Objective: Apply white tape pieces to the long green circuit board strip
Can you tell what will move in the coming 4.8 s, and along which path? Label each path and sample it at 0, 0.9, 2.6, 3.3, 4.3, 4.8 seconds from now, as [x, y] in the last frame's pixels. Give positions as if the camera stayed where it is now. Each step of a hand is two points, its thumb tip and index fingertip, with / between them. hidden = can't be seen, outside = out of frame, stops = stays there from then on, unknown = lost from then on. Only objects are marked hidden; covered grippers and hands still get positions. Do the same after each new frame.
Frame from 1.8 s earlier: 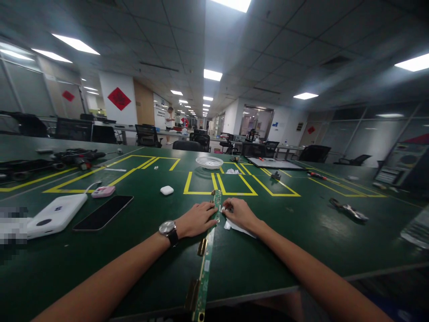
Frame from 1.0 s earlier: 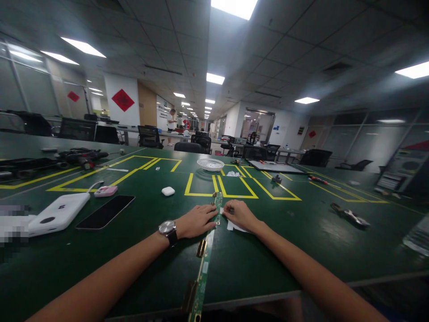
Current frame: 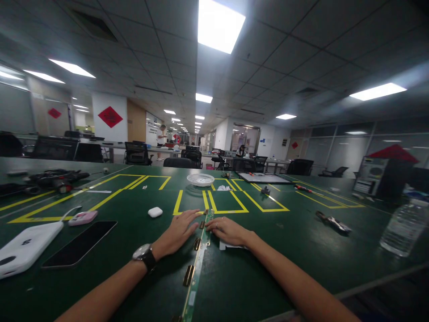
long green circuit board strip: [200, 258] [255, 207] hidden [175, 268] [185, 283] [185, 283]
white flat ribbon cable with tape: [229, 245] [262, 223] [231, 244] [224, 249] [225, 252] [226, 253]
left hand: [198, 224]/[203, 215] [200, 234]/[204, 224] [197, 230]/[204, 220] [192, 232]/[199, 225] [204, 244]/[204, 231] [205, 244]/[207, 231]
right hand: [215, 228]/[206, 230] [259, 213]/[266, 209] unknown

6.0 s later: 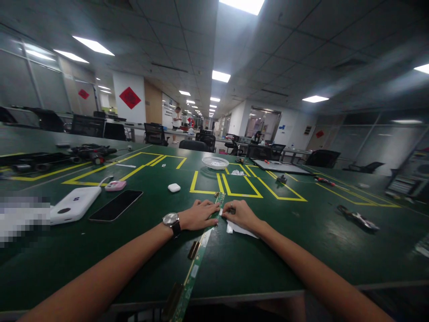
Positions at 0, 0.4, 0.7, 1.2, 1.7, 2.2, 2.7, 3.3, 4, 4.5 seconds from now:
long green circuit board strip: [200, 250] [206, 238] [208, 219] [268, 194] [267, 194] [271, 194] [271, 194] [265, 192] [200, 233] [200, 242]
white flat ribbon cable with tape: [239, 229] [242, 229] [244, 220] [272, 207] [275, 211] [257, 207] [243, 228] [243, 229] [243, 229] [244, 234]
left hand: [217, 222]/[223, 211] [216, 211]/[221, 205] [205, 192]/[208, 190] [212, 210]/[219, 203] [214, 212]/[219, 203] [214, 211]/[220, 202] [212, 210]/[219, 201] [212, 203]/[218, 196] [211, 212]/[219, 206] [212, 218]/[218, 210]
right hand: [224, 215]/[223, 216] [225, 212]/[217, 211] [233, 203]/[225, 201] [274, 198]/[279, 199] [272, 198]/[280, 196] [258, 207]/[253, 208] [245, 217]/[238, 221] [254, 192]/[258, 193] [223, 229]/[210, 217] [229, 225]/[222, 218]

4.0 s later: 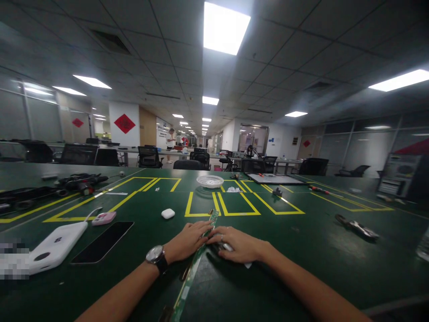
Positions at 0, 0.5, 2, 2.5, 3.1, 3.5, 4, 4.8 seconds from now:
long green circuit board strip: [196, 263] [196, 274] [197, 280] [203, 265] [265, 208] stops
white flat ribbon cable with tape: [239, 257] [242, 259] [235, 253] [238, 253] [267, 221] [269, 223] [270, 226] [241, 230]
left hand: [207, 236]/[215, 228] [209, 243]/[215, 233] [212, 253]/[219, 236] [209, 241]/[215, 224] [204, 234]/[210, 223] [206, 238]/[213, 226] stops
right hand: [221, 255]/[206, 243] [227, 249]/[219, 242] [219, 239]/[218, 239] [220, 235]/[212, 235] [269, 213]/[273, 214] [268, 216]/[274, 212] [271, 210]/[274, 211] [244, 230]/[237, 229]

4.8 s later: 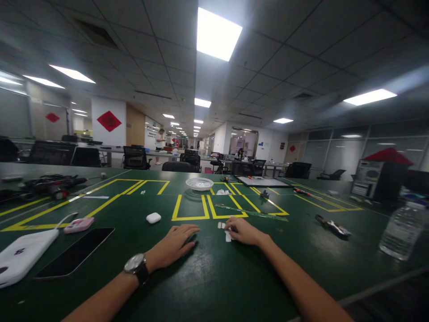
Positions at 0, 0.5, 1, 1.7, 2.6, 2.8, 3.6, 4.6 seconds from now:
long green circuit board strip: [251, 212] [251, 212] [215, 218] [179, 285] [189, 292] [187, 291] [189, 275] [236, 213]
white flat ribbon cable with tape: [229, 234] [225, 247] [225, 247] [219, 249] [220, 260] [221, 259] [219, 258] [246, 228]
left hand: [195, 243]/[201, 232] [194, 243]/[201, 230] [192, 231]/[198, 222] [195, 248]/[202, 234] [199, 251]/[204, 239] [199, 251]/[204, 239] [199, 252]/[206, 241] [186, 229]/[190, 226]

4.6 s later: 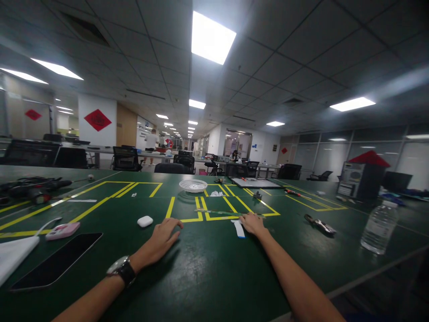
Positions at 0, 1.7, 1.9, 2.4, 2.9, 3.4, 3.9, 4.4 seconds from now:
long green circuit board strip: [229, 214] [237, 212] [238, 213] [238, 213] [238, 212] [177, 257] [172, 278] [177, 289]
white flat ribbon cable with tape: [239, 228] [244, 231] [244, 233] [231, 244] [236, 244] [236, 244] [229, 247] [231, 255]
left hand: [179, 231]/[183, 228] [185, 240]/[189, 229] [185, 241]/[190, 231] [183, 242]/[190, 232] [184, 240]/[191, 231] [185, 238]/[192, 229] [188, 251]/[198, 242] [193, 251]/[199, 239]
right hand: [240, 216]/[242, 219] [245, 217]/[248, 214] [241, 223]/[240, 222] [229, 237]/[221, 241] [237, 214]/[242, 212] [202, 250]/[194, 237] [223, 247]/[209, 240] [213, 243]/[212, 240]

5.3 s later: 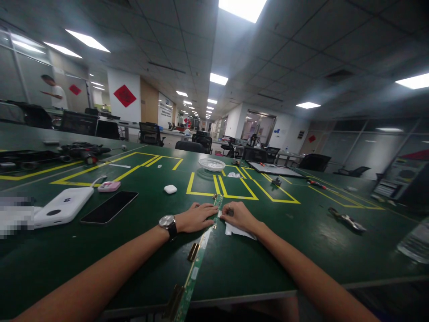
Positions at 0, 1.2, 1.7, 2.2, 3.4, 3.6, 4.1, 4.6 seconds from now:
long green circuit board strip: [200, 251] [238, 196] [240, 197] [240, 197] [209, 232] [213, 243] stops
white flat ribbon cable with tape: [237, 231] [255, 215] [259, 215] [251, 224] [250, 222] [249, 223] [243, 230] [241, 228]
left hand: [214, 222]/[222, 213] [210, 212]/[216, 199] [210, 212]/[216, 199] [210, 216]/[218, 202] [217, 223]/[222, 217] [221, 224]/[221, 222] [222, 222]/[226, 212] [221, 222]/[227, 212]
right hand: [222, 217]/[224, 218] [255, 201]/[255, 199] [260, 200]/[258, 201] [248, 215]/[243, 217] [244, 214]/[237, 206] [244, 219]/[232, 211] [231, 215]/[229, 213] [229, 214]/[228, 214]

